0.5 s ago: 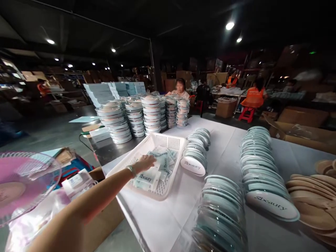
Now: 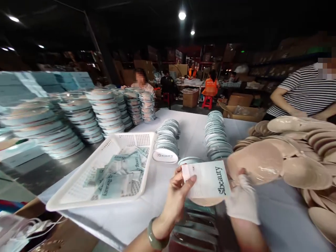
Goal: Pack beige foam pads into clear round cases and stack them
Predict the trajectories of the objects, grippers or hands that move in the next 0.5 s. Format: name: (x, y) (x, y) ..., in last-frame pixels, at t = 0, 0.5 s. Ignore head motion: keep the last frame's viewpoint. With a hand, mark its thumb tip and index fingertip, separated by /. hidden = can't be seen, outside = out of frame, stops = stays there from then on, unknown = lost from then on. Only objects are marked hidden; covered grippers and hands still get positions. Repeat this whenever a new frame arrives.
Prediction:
left hand: (195, 176)/(195, 177) (196, 195)/(192, 159)

